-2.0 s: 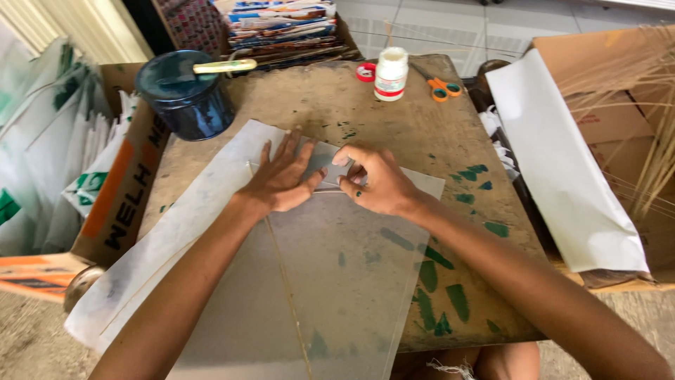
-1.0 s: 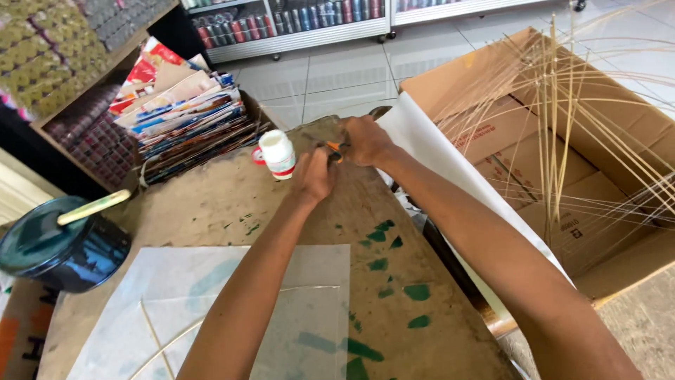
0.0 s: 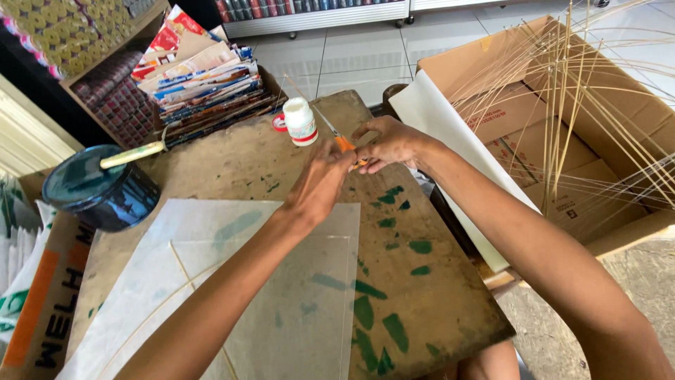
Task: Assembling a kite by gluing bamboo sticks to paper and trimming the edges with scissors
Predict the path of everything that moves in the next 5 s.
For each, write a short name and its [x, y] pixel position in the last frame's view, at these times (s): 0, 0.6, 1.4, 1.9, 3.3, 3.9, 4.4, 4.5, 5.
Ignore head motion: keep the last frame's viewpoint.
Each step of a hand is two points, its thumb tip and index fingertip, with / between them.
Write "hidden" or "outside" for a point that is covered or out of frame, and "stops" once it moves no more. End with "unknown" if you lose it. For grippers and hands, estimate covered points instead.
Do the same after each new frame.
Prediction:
orange-handled scissors: [343, 144] [319, 200] [315, 199] [315, 194] [313, 199] [339, 169] [339, 169] [340, 167] [335, 166]
left hand: [351, 165]/[355, 164] [281, 210]/[282, 206] [294, 213]/[306, 208] [304, 216]/[309, 211] [317, 232]/[313, 210] [315, 228]/[313, 211] [316, 228]/[316, 210] [316, 228]/[315, 209] [314, 228]/[321, 200]
right hand: [350, 160]/[352, 143] [334, 216]/[326, 201] [321, 232]/[319, 205] [311, 218]/[318, 189] [319, 220]/[317, 180] [336, 186]/[356, 156] [331, 187]/[351, 157] [333, 186]/[353, 157] [322, 185]/[344, 155]

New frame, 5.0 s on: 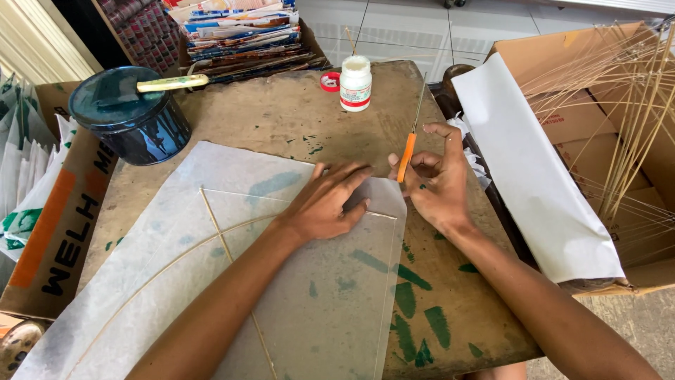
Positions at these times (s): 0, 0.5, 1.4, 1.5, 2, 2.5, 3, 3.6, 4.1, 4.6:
orange-handled scissors: [411, 138] [414, 138] [404, 143] [405, 144] [408, 143] [408, 143] [397, 150] stops
left hand: [364, 202]/[376, 173] [362, 197]/[374, 186] [362, 195]/[374, 191] [363, 196]/[375, 189] [363, 185]/[371, 176] [368, 182]/[368, 183] [371, 177]/[371, 177] [368, 175]/[370, 174] [370, 173]/[369, 175] [371, 171]/[372, 169]
right hand: [390, 156]/[421, 128] [395, 158]/[424, 128] [388, 164]/[415, 128] [390, 164]/[415, 128] [395, 163]/[419, 129] [392, 163]/[420, 127] [386, 173]/[414, 128] [390, 171]/[418, 126] stops

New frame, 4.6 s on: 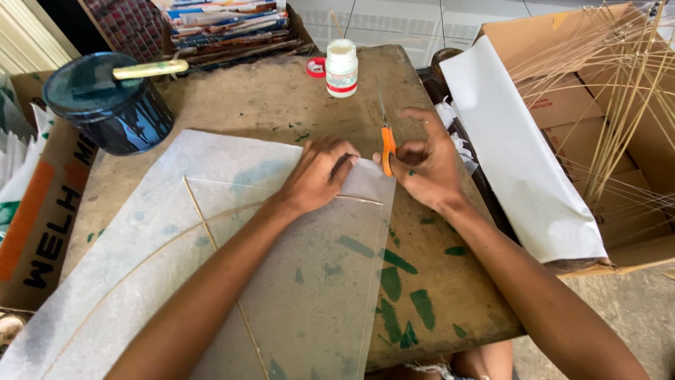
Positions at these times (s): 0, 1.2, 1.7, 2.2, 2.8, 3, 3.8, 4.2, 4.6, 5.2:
orange-handled scissors: [386, 133] [445, 189] [435, 197] [441, 197] [455, 197] [452, 200] [431, 201] [426, 198] stops
left hand: [357, 157]/[359, 156] [373, 163]/[373, 161] [380, 161]/[380, 166] [382, 167]/[383, 166] [383, 164]/[383, 165] [383, 163]/[383, 166] [387, 163]/[385, 168] [386, 162]/[385, 166] [387, 163]/[385, 167] [396, 166]/[392, 169]
right hand: [380, 157]/[398, 112] [464, 204]/[435, 214] [454, 214]/[429, 219] [456, 212]/[437, 214] [474, 215]/[453, 216] [470, 217]/[451, 218] [446, 218]/[433, 220] [442, 214]/[425, 199] [436, 215]/[415, 185] [439, 215]/[415, 182]

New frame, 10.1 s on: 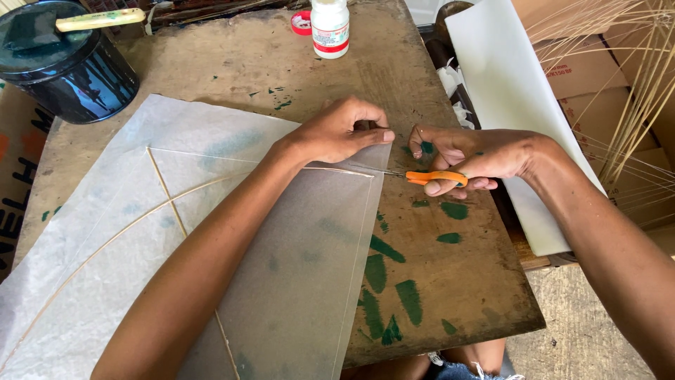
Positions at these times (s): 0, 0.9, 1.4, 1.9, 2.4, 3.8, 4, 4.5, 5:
orange-handled scissors: [411, 175] [412, 177] [411, 177] [411, 178] [410, 178] [396, 174] stops
left hand: [390, 133]/[387, 141] [391, 134]/[387, 139] [391, 133]/[384, 141] [389, 134]/[384, 143] [392, 133]/[386, 142] [392, 134]/[386, 141] [392, 134]/[385, 141] [392, 135]/[387, 141] [375, 131]/[364, 136]
right hand: [424, 193]/[410, 164] [428, 195]/[410, 163] [429, 197]/[409, 164] [429, 200]/[407, 163] [427, 197]/[408, 163] [411, 195]/[395, 162] stops

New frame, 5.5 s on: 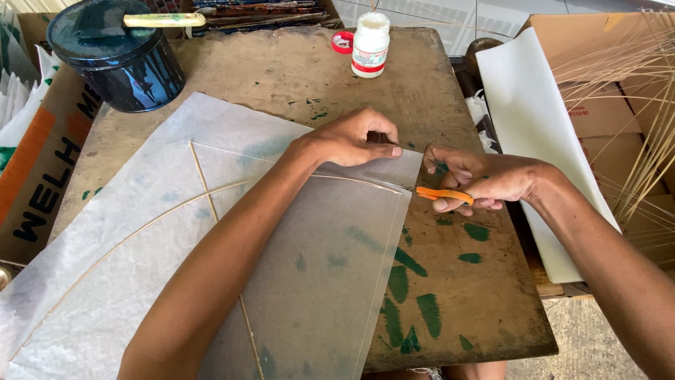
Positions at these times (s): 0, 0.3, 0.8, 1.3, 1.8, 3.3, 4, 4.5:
orange-handled scissors: [421, 191] [418, 190] [415, 189] [414, 190] [408, 185] [401, 185] [397, 184] [395, 182]
right hand: [435, 210]/[418, 175] [432, 209]/[413, 171] [429, 210]/[413, 166] [432, 210]/[413, 163] [419, 204]/[404, 156] [411, 204]/[398, 160] [408, 204]/[389, 159] [406, 200]/[397, 165]

